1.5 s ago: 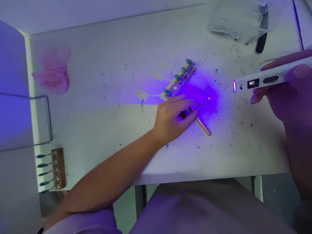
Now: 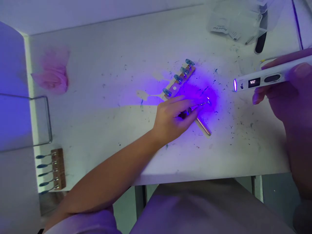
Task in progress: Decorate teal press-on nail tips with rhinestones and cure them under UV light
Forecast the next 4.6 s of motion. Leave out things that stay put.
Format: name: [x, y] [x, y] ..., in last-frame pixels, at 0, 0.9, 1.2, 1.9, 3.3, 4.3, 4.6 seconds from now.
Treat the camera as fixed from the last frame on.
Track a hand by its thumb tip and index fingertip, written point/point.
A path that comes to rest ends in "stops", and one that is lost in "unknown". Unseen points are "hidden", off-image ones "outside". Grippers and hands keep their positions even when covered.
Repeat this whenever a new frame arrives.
right hand: [290, 72]/[268, 67] [288, 73]/[270, 71] [283, 74]/[267, 72] [290, 73]/[268, 69] [284, 70]/[270, 70] [285, 72]/[269, 72] [281, 76]/[270, 74]

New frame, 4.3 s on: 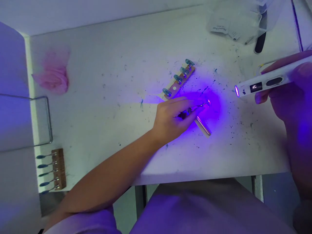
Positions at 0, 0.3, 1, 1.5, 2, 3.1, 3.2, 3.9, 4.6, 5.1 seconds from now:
right hand: [284, 72]/[268, 71] [280, 75]/[270, 73] [292, 72]/[272, 70] [283, 72]/[269, 70] unknown

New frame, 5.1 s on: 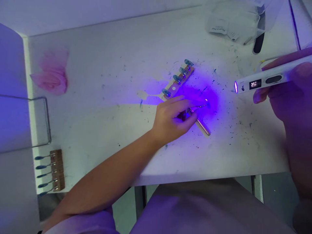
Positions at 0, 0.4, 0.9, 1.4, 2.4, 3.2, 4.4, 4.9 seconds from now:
right hand: [294, 72]/[272, 67] [291, 72]/[270, 68] [288, 71]/[268, 72] [285, 72]/[268, 73] [284, 72]/[268, 71] [295, 72]/[272, 71] [297, 71]/[272, 74] [295, 72]/[271, 70]

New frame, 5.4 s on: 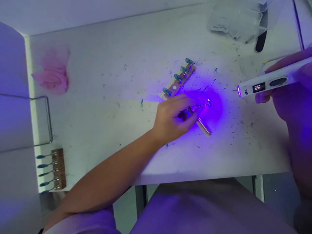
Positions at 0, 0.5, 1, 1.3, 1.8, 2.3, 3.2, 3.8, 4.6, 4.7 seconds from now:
white handheld UV lamp: [279, 79] [279, 78] [278, 78] [278, 77] [279, 79] [279, 79] [278, 79] [278, 80] [258, 80] [257, 79]
right hand: [290, 72]/[271, 71] [290, 72]/[274, 69] [297, 73]/[276, 68] [295, 71]/[276, 68] [291, 72]/[272, 70] unknown

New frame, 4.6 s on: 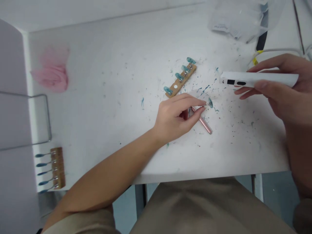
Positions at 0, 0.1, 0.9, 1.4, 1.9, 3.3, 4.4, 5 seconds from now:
white handheld UV lamp: [259, 79] [258, 79] [244, 81] [242, 79] [248, 73] stops
left hand: [206, 109]/[206, 108] [206, 108]/[206, 108] [205, 109]/[205, 109] [205, 109]/[205, 109] [205, 109]/[205, 109] [205, 109]/[206, 110] [216, 115]/[204, 111] [214, 113]/[202, 110]
right hand: [248, 87]/[248, 73] [248, 85]/[247, 74] [241, 87]/[241, 77] [231, 85]/[237, 62] [237, 79]/[245, 56] [236, 78]/[243, 55] [212, 115]/[210, 113] [211, 112]/[205, 106]

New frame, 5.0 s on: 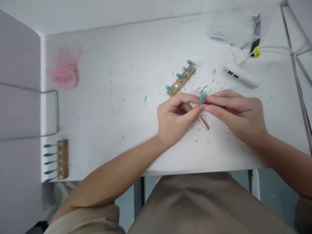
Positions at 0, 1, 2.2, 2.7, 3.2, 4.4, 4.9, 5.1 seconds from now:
teal nail tip on metal peg: [202, 98] [210, 97] [206, 98] stops
wooden holder with teal nail tips: [181, 80] [180, 80] [206, 92] [207, 92] [205, 92] [206, 95] [206, 99] [204, 98]
left hand: [209, 107]/[199, 105] [178, 103]/[161, 77] [200, 118]/[179, 102] [200, 118]/[182, 102] [204, 117]/[179, 104] [207, 127]/[185, 107] [205, 123]/[187, 111] [206, 125]/[185, 112]
right hand: [206, 107]/[201, 100] [207, 104]/[210, 98] [206, 103]/[205, 98] [209, 102]/[205, 101] [208, 101]/[206, 103] [203, 115]/[199, 107] [205, 116]/[204, 107] [205, 114]/[203, 109]

